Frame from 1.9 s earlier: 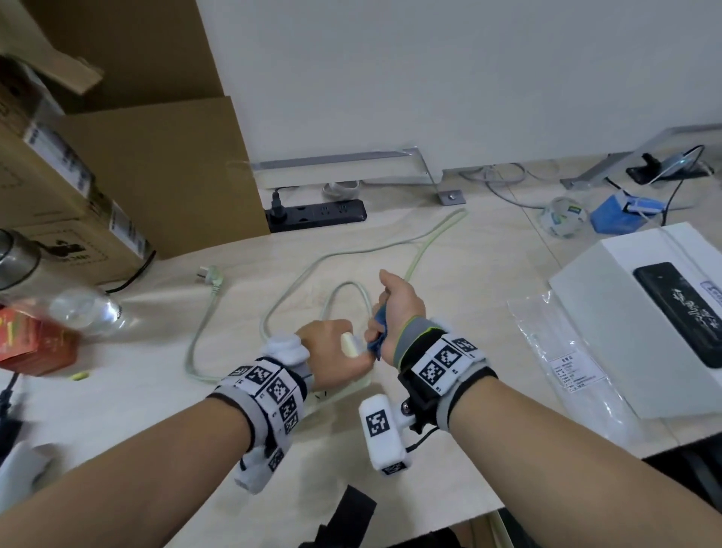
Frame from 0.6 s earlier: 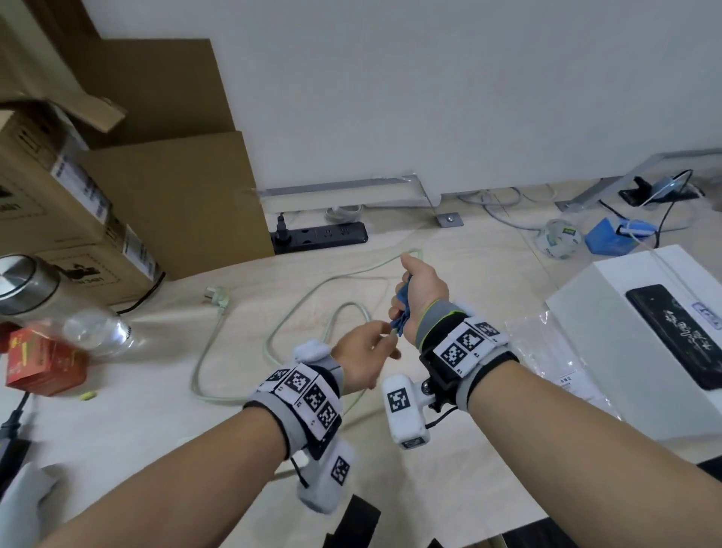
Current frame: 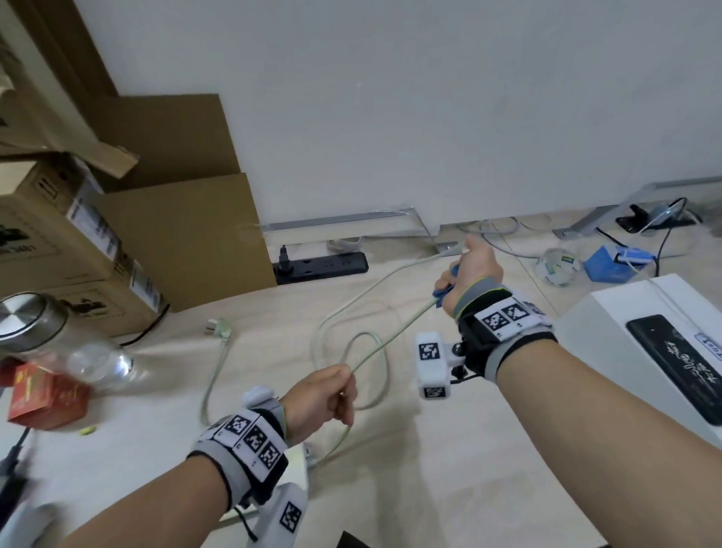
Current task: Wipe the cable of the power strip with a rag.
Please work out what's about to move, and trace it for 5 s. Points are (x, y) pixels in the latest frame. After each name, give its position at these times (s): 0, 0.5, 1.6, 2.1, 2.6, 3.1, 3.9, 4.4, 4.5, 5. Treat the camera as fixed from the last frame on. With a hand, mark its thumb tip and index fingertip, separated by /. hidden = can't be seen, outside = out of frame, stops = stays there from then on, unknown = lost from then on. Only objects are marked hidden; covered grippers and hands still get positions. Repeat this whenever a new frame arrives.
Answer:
pale green power strip cable with plug: (367, 345) (363, 310) (356, 324) (328, 345) (355, 341) (332, 340) (356, 322) (362, 319) (370, 311) (365, 305)
blue rag: (447, 286) (397, 272) (382, 297) (416, 289) (373, 310) (416, 293) (466, 227) (420, 226) (429, 231) (398, 253)
left hand: (352, 371)/(347, 395) (359, 291)/(371, 304) (359, 304)/(347, 332) (292, 346)/(259, 380) (354, 309)/(343, 348) (296, 339)/(257, 364) (304, 346)/(268, 386) (342, 345)/(338, 358) (347, 356)/(351, 363) (384, 328)/(383, 313)
right hand: (459, 243)/(459, 262) (406, 222)/(402, 247) (392, 250)/(390, 278) (436, 250)/(436, 278) (387, 268)/(386, 292) (436, 255)/(435, 278) (453, 195)/(450, 219) (402, 194)/(398, 226) (420, 197)/(410, 224) (409, 196)/(399, 234)

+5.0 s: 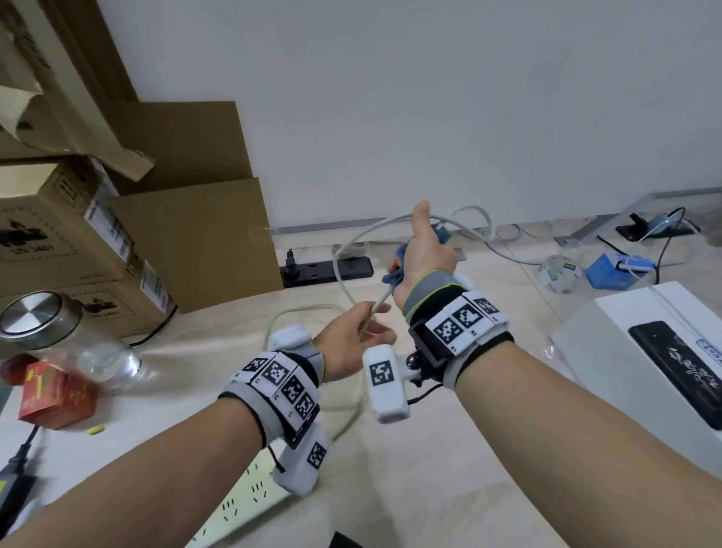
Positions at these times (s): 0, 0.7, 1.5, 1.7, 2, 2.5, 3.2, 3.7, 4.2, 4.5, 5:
pale green power strip cable with plug: (376, 307) (364, 262) (362, 357) (348, 395) (367, 402) (411, 372) (376, 345) (347, 358) (320, 298) (346, 333) (329, 328)
blue rag: (408, 256) (387, 276) (367, 374) (373, 372) (405, 357) (466, 322) (442, 299) (428, 287) (383, 289) (428, 282) (417, 270)
left hand: (394, 330)/(392, 315) (325, 262)/(327, 267) unknown
right hand: (419, 202)/(409, 238) (346, 266)/(381, 283) (340, 390)/(386, 395) (346, 394)/(392, 387) (376, 368)/(417, 376) (481, 273)/(468, 307) (440, 261)/(449, 276) (445, 253)/(433, 270) (402, 242)/(399, 274) (444, 242)/(450, 268) (438, 226)/(436, 256)

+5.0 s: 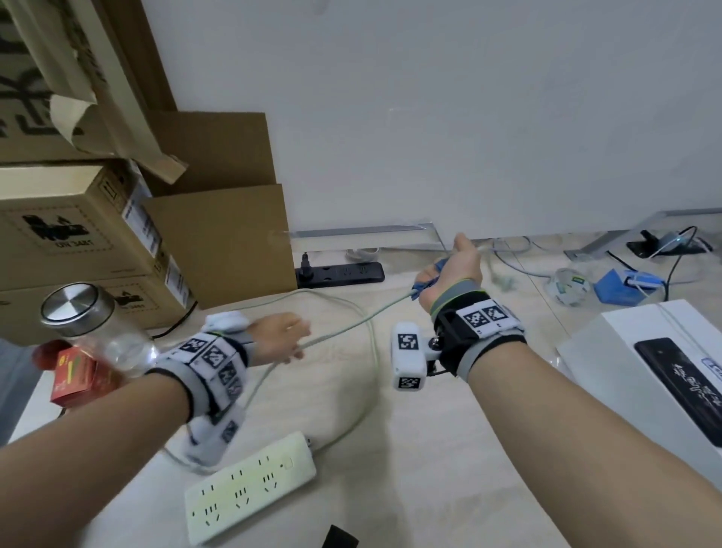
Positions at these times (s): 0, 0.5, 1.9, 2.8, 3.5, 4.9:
pale green power strip cable with plug: (344, 329) (341, 298) (298, 290) (315, 290) (320, 289) (312, 282)
blue rag: (430, 278) (410, 304) (428, 281) (422, 292) (406, 293) (400, 286)
left hand: (309, 321)/(308, 338) (379, 325)/(352, 348) (356, 304)/(376, 315) (395, 315)/(403, 337) (396, 312)/(391, 329) (388, 261)/(383, 291)
right hand: (452, 236)/(449, 265) (419, 255)/(423, 282) (452, 248)/(435, 262) (415, 273)/(397, 281) (414, 265)/(387, 282) (404, 257)/(396, 272)

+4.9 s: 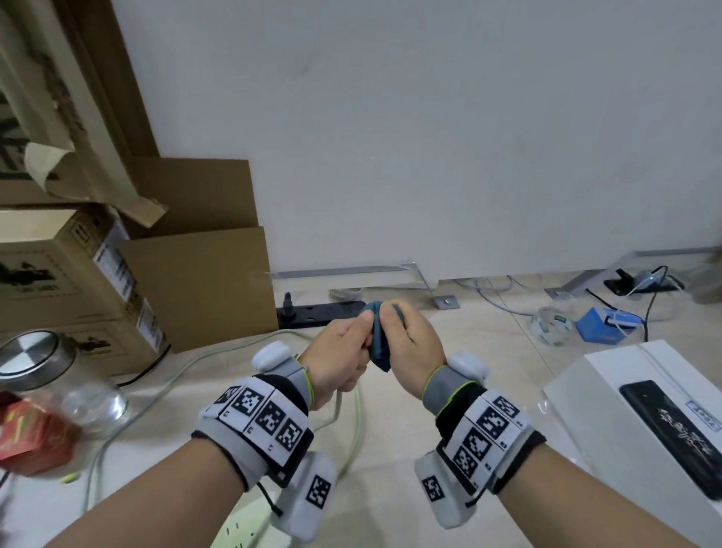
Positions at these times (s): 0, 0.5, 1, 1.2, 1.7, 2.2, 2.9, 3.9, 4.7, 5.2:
pale green power strip cable with plug: (288, 332) (288, 331) (279, 332) (275, 331) (277, 334) (274, 335) (272, 335) (266, 333) (265, 335) (275, 332)
blue rag: (380, 334) (399, 304) (400, 296) (375, 307) (386, 316) (379, 325) (418, 298) (369, 325) (396, 313) (376, 324)
left hand: (367, 309)/(362, 341) (377, 318)/(386, 346) (390, 338)/(378, 354) (373, 329)/(367, 336) (387, 334)/(373, 344) (370, 327)/(370, 354) (360, 330)/(362, 360) (364, 341)/(369, 354) (365, 328)/(360, 359) (368, 323)/(371, 354)
right hand: (383, 305)/(376, 320) (410, 275)/(387, 282) (417, 269)/(388, 274) (385, 281)/(369, 294) (404, 295)/(386, 309) (378, 307)/(371, 280) (434, 264)/(401, 269) (361, 305)/(361, 279) (401, 274)/(391, 276) (365, 309)/(360, 298)

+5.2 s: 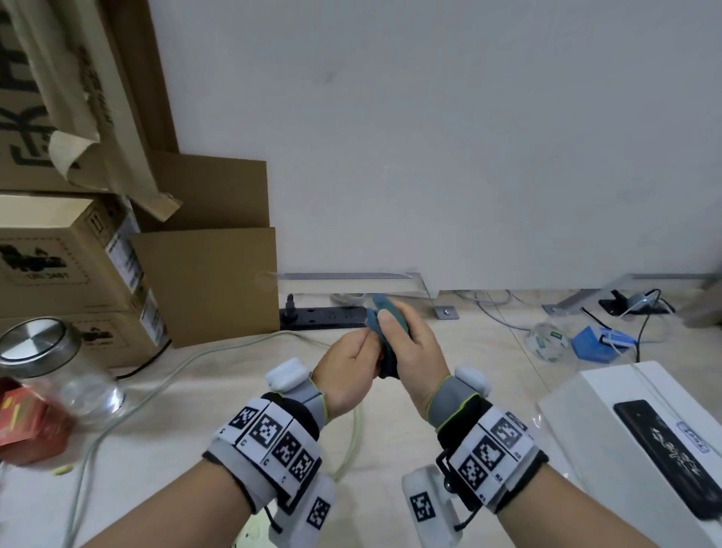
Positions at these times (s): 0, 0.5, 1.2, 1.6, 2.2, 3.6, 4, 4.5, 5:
pale green power strip cable with plug: (288, 332) (285, 333) (287, 332) (288, 333) (291, 334) (290, 334) (291, 333) (287, 334) (320, 402)
blue rag: (387, 330) (390, 333) (388, 321) (379, 314) (378, 320) (386, 325) (395, 340) (409, 404) (320, 418)
left hand: (379, 328)/(381, 359) (383, 352)/(373, 372) (379, 339)/(369, 371) (380, 344)/(376, 370) (381, 345)/(377, 372) (372, 331)/(369, 360) (369, 355)/(369, 385) (373, 448)/(378, 423) (305, 386)/(313, 400)
right hand: (378, 314)/(372, 303) (380, 293)/(373, 319) (402, 301)/(364, 320) (381, 300)/(365, 318) (378, 312)/(366, 318) (389, 305)/(371, 324) (393, 310)/(373, 331) (402, 377)/(399, 389) (314, 408)/(309, 402)

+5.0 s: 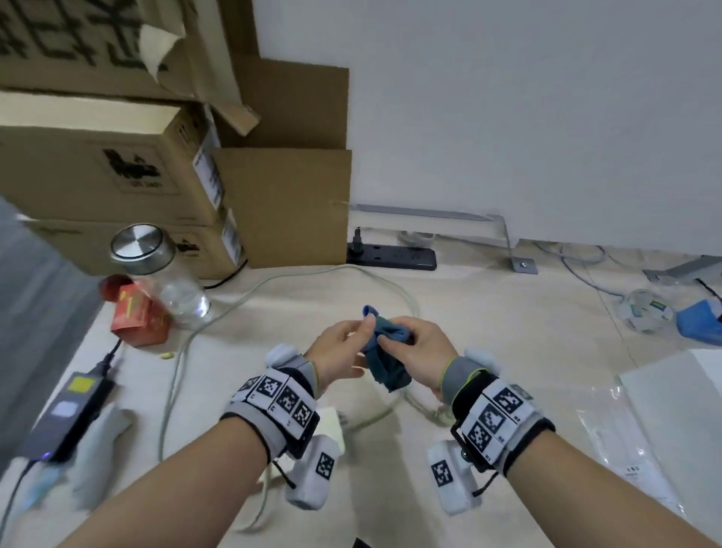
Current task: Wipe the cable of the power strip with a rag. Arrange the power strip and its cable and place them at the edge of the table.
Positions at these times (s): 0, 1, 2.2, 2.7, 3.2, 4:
pale green power strip: (307, 443) (307, 443) (307, 443) (307, 443) (380, 433) (454, 466)
pale green power strip cable with plug: (333, 268) (333, 268) (333, 268) (333, 268) (435, 335) (450, 338)
blue rag: (386, 349) (153, 441) (128, 377) (161, 395) stops
left hand: (373, 317)/(378, 332) (140, 406)/(152, 411) (191, 383)/(187, 365) (367, 416)/(351, 375) (392, 460)/(381, 404) (463, 384)/(464, 406)
right hand: (380, 339)/(376, 332) (259, 521)/(214, 445) (260, 427)/(264, 402) (433, 395)/(433, 379) (492, 419)/(487, 401) (449, 413)/(461, 398)

